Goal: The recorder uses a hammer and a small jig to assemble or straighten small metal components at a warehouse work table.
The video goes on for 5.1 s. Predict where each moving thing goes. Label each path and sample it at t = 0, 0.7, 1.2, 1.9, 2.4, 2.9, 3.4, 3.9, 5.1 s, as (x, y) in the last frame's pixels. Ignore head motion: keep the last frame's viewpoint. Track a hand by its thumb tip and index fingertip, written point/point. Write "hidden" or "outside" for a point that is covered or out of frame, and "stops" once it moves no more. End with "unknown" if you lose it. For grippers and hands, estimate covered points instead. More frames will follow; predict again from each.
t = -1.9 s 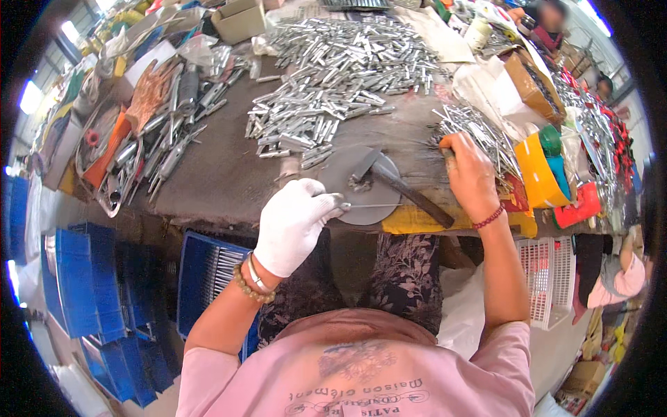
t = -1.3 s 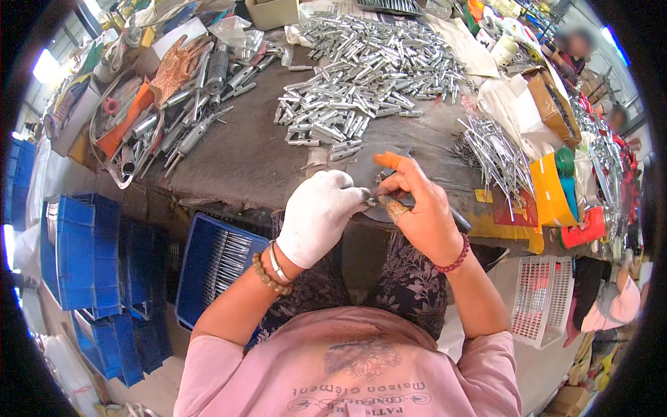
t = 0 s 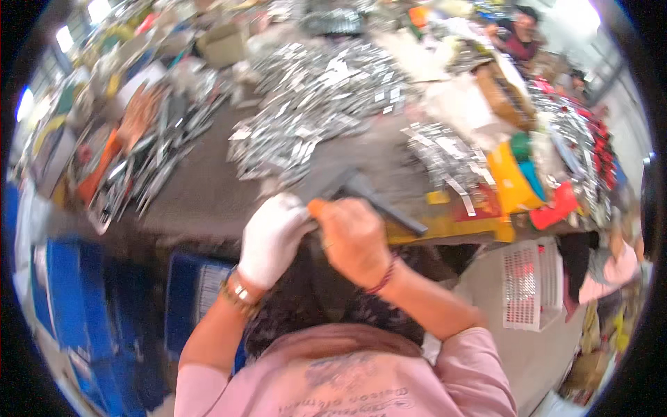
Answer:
dark-handled hammer: (370, 199) (370, 199) (370, 199) (349, 211) (348, 221) (369, 189) stops
metal cylinder with thin rod attached: (313, 221) (306, 227) (320, 220) (321, 221) (314, 221) (323, 226) (322, 238) (259, 260) hidden
left hand: (312, 227)/(306, 221) (300, 226)/(297, 221) (310, 227)/(309, 217) (308, 231)/(309, 221) (309, 230)/(309, 221) (310, 231)/(312, 218) (304, 247)/(295, 218) (257, 264)/(236, 242) (196, 320)/(189, 324)
right hand: (325, 224)/(316, 207) (315, 227)/(306, 199) (348, 216)/(346, 189) (379, 228)/(351, 201) (377, 238)/(347, 208) (367, 231)/(358, 216) (336, 286)/(336, 266) (349, 257)/(339, 229) (369, 233)/(362, 212)

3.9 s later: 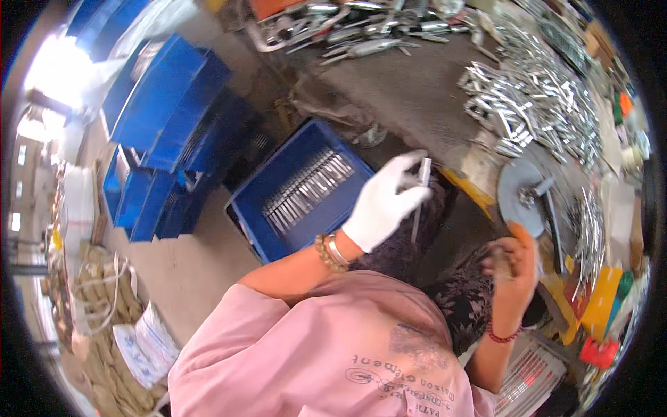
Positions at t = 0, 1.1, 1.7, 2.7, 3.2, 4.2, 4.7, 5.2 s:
silver metal cylinder: hidden hidden hidden (496, 168) (507, 185) (498, 193) (501, 200) (501, 200)
thin metal rod: hidden hidden hidden hidden (570, 251) (533, 221) (515, 213) (513, 213)
left hand: (419, 192)/(410, 157) (283, 189)/(272, 188) (494, 144)/(501, 133) (504, 178)/(500, 168) (507, 191)/(507, 185) (491, 196)/(495, 188) (492, 202)/(497, 192) (492, 201)/(497, 193)
right hand: (495, 253)/(508, 224) (520, 247)/(528, 226) (496, 255)/(502, 234) (573, 260)/(584, 248) (572, 266)/(584, 251) (545, 247)/(546, 228) (524, 230)/(525, 221) (521, 228)/(522, 216)

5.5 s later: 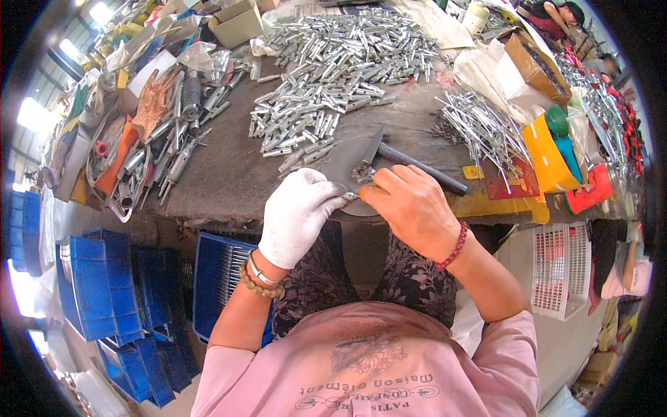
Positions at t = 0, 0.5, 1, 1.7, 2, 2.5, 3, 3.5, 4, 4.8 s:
dark-handled hammer: (409, 162) (409, 162) (409, 162) (409, 162) (409, 162) (409, 162) (409, 162) (394, 162) (374, 187) (389, 178)
silver metal cylinder: (347, 195) (348, 195) (346, 197) (326, 186) (339, 195) (346, 193) (348, 194) (347, 194) (344, 197) (326, 197)
thin metal rod: (357, 196) (368, 195) (378, 194) (353, 187) hidden hidden hidden (377, 194) (368, 197) (344, 213)
left hand: (341, 204)/(339, 193) (340, 205)/(340, 194) (344, 203)/(340, 195) (318, 194)/(318, 185) (329, 198)/(325, 192) (339, 203)/(335, 194) (341, 203)/(338, 194) (339, 203)/(337, 191) (336, 202)/(337, 191) (314, 200)/(317, 188)
right hand: (379, 204)/(374, 199) (374, 203)/(371, 202) (461, 148)/(459, 142) (388, 156)/(393, 147) (370, 185)/(363, 178) (368, 191)/(356, 182) (368, 193)/(357, 181) (420, 176)/(402, 145) (404, 208)/(376, 183) (365, 227)/(368, 214)

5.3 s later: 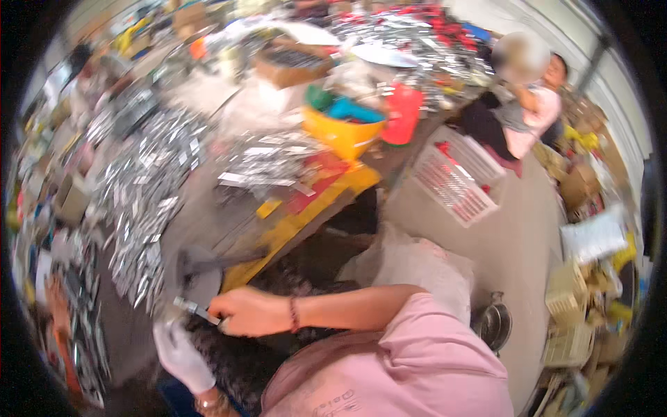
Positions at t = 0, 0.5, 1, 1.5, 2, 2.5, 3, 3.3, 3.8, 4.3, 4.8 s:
silver metal cylinder: (185, 304) (208, 288) (186, 352) hidden hidden hidden hidden hidden hidden hidden hidden
thin metal rod: (210, 318) (233, 304) (217, 362) hidden hidden hidden hidden hidden hidden hidden hidden
silver metal cylinder: hidden hidden hidden hidden hidden hidden (176, 292) (195, 289) (203, 286) stops
left hand: (176, 320)/(166, 308) (206, 307)/(190, 292) (197, 362)/(179, 357) (230, 413)/outside (193, 416)/outside (161, 287)/(150, 279) (173, 295)/(168, 285) (195, 296)/(190, 285) (202, 295)/(194, 289) stops
right hand: (227, 325)/(218, 320) (255, 315)/(235, 312) (241, 279)/(223, 265) (248, 251)/(233, 236) (247, 275)/(230, 266) (250, 292)/(232, 282) (299, 172)/(295, 167) (284, 188)/(277, 182) (233, 274)/(223, 271) (230, 271)/(219, 270) (226, 257)/(216, 258)

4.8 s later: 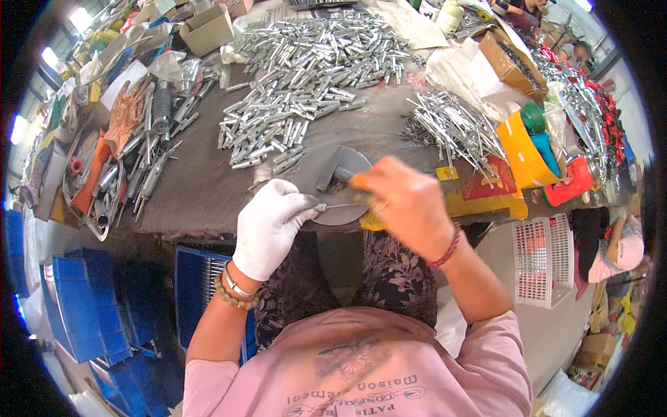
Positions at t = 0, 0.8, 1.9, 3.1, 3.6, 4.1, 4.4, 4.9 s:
dark-handled hammer: (351, 178) (351, 178) (351, 178) (363, 179) (369, 178) stops
silver metal cylinder: (318, 207) (325, 205) (326, 203) (323, 204) (323, 203) (295, 219) (222, 268) hidden
thin metal rod: (347, 205) (355, 203) hidden (350, 201) (344, 231) (318, 258) (249, 288) hidden
left hand: (310, 216)/(308, 204) (317, 213)/(316, 203) (319, 211)/(316, 204) (314, 211)/(314, 200) (304, 223)/(298, 201) (301, 239)/(279, 211) (229, 281)/(213, 269) (210, 319)/(206, 319)
right hand: (371, 192)/(361, 186) (401, 162)/(393, 144) (337, 205)/(309, 173) (387, 198)/(361, 172) (354, 253)/(346, 238) (337, 273)/(326, 247) (352, 261)/(337, 241) (355, 257)/(343, 245)

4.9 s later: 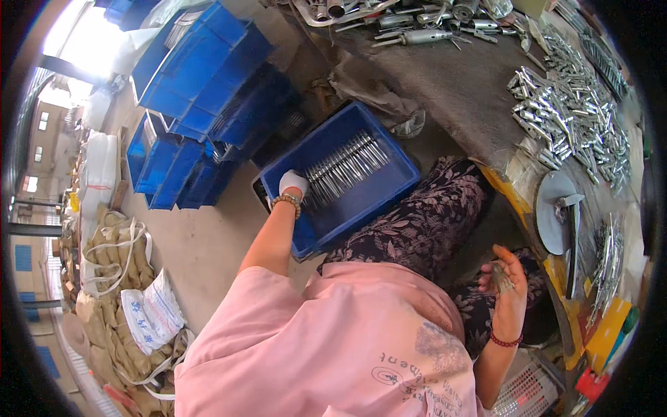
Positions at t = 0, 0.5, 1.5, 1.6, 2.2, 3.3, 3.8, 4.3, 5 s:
left hand: (302, 179)/(298, 175) (306, 146)/(304, 148) (518, 150)/(534, 135) (520, 149)/(536, 135) (536, 212)/(536, 203) (526, 208)/(533, 202) (527, 210)/(535, 203) (527, 208)/(536, 201) (524, 212)/(532, 206)
right hand: (496, 266)/(495, 249) (496, 268)/(495, 252) (569, 296)/(579, 287) (575, 295)/(586, 287) (588, 306)/(597, 302) (550, 245)/(554, 236) (553, 236)/(551, 229) (594, 252)/(598, 242) (555, 226)/(566, 205)

